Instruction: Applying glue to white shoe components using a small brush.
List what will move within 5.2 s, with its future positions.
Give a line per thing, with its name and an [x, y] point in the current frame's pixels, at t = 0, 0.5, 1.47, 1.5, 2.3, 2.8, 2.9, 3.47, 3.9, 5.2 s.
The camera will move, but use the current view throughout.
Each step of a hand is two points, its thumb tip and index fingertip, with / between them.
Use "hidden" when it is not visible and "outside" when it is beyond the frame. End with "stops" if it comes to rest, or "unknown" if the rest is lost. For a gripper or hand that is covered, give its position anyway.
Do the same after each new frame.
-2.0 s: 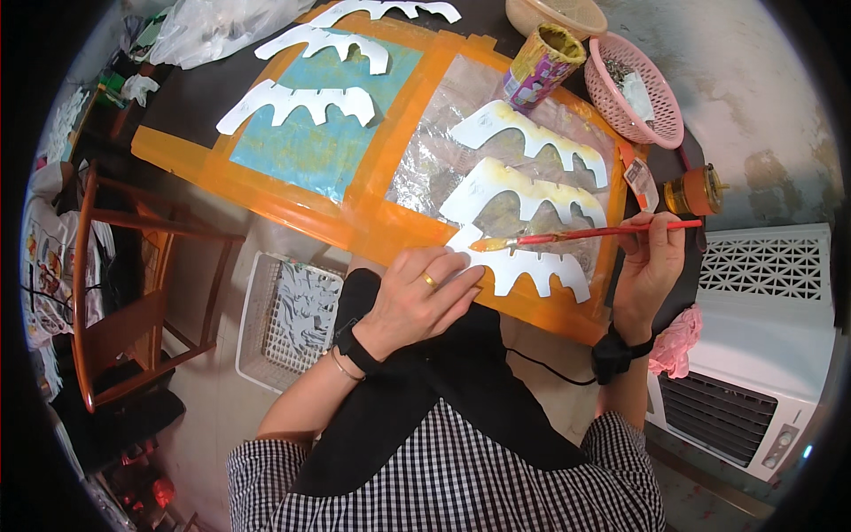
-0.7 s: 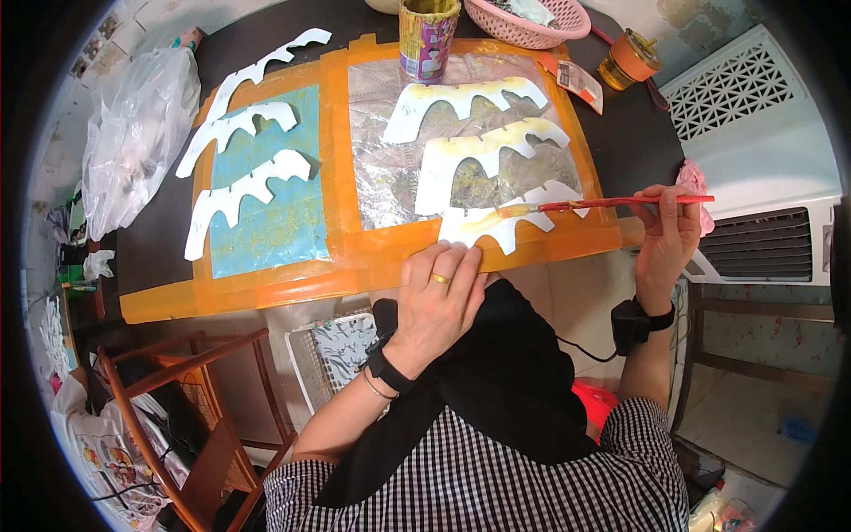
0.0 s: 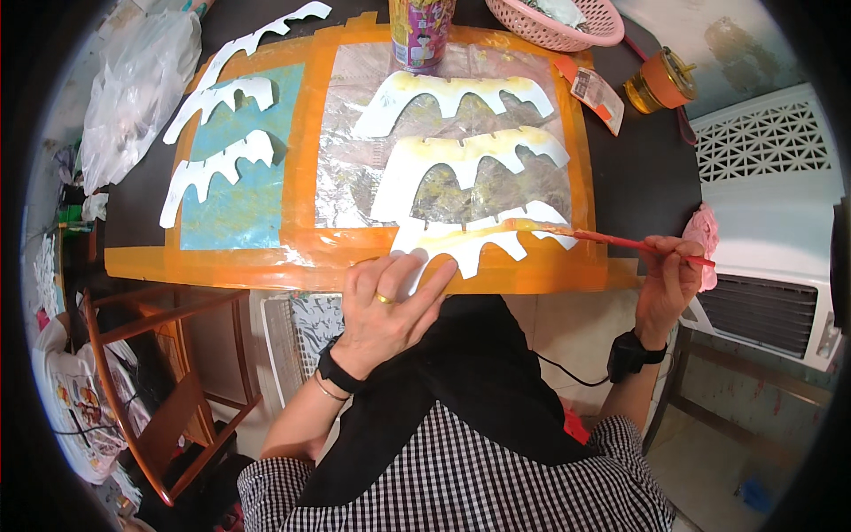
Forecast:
red-handled glue brush: [612, 241] [617, 238] [592, 241] [581, 238] [544, 217] [543, 229] [542, 231] [542, 223] [572, 174] [527, 228]
right hand: [673, 253]/[676, 249] [675, 260]/[680, 260] [669, 252]/[683, 256] [659, 248]/[673, 252] [618, 222]/[634, 227] [614, 225]/[631, 229] [620, 232]/[631, 232] [615, 218]/[626, 220] [669, 181]/[669, 173] [598, 224]/[597, 229]

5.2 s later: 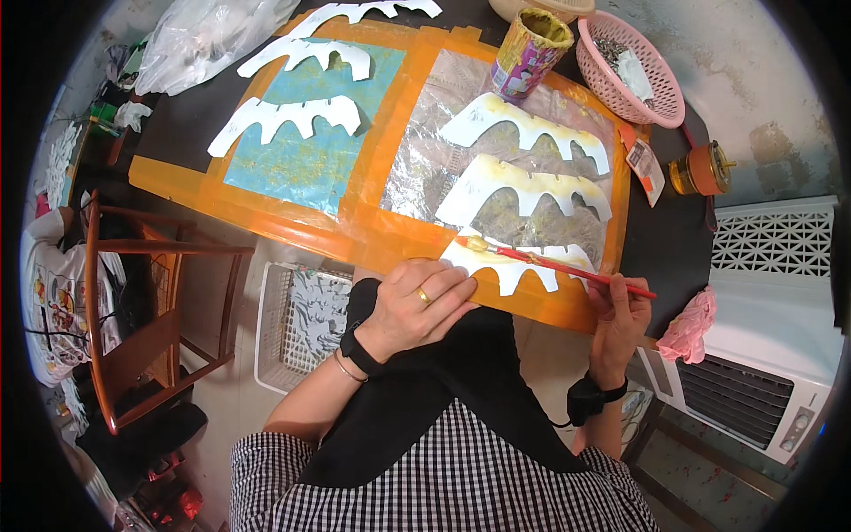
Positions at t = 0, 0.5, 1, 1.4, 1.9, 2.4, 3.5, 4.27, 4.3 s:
red-handled glue brush: [557, 266] [576, 269] [551, 250] [556, 240] [568, 262] [548, 291] [535, 309] [564, 300] [565, 298]
right hand: [620, 278]/[617, 282] [644, 273]/[642, 281] [621, 252]/[619, 259] [634, 261]/[638, 256] [633, 282]/[639, 281] [594, 331]/[611, 347] [572, 356]/[578, 363] [619, 334]/[622, 324] [618, 333]/[621, 323]

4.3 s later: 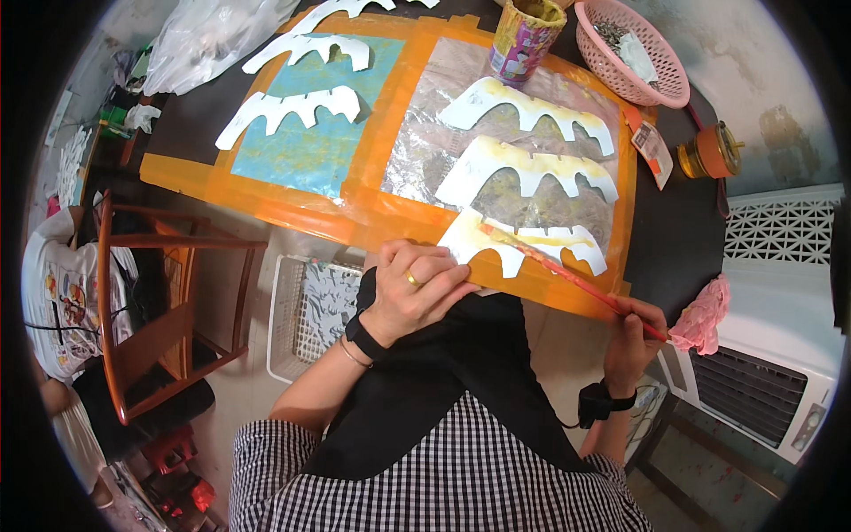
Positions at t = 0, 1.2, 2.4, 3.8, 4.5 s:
red-handled glue brush: [573, 279] [605, 283] [616, 285] [628, 285] [624, 274]
right hand: [627, 316]/[631, 306] [656, 322]/[655, 316] [664, 327]/[665, 321] [673, 321]/[675, 315] [660, 322]/[662, 321]

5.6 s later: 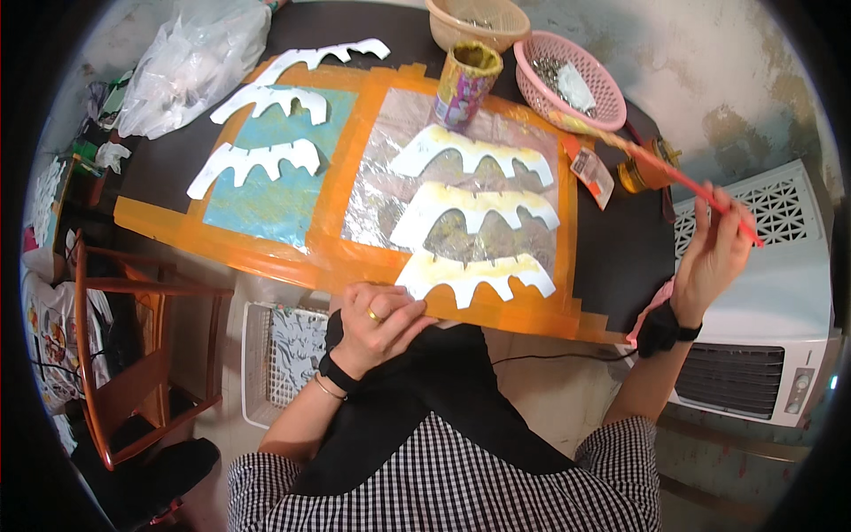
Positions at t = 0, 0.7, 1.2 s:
red-handled glue brush: [660, 168] [545, 27] [592, 36]
right hand: [735, 215]/[730, 202] [572, 2]/outside [630, 25]/[623, 14]

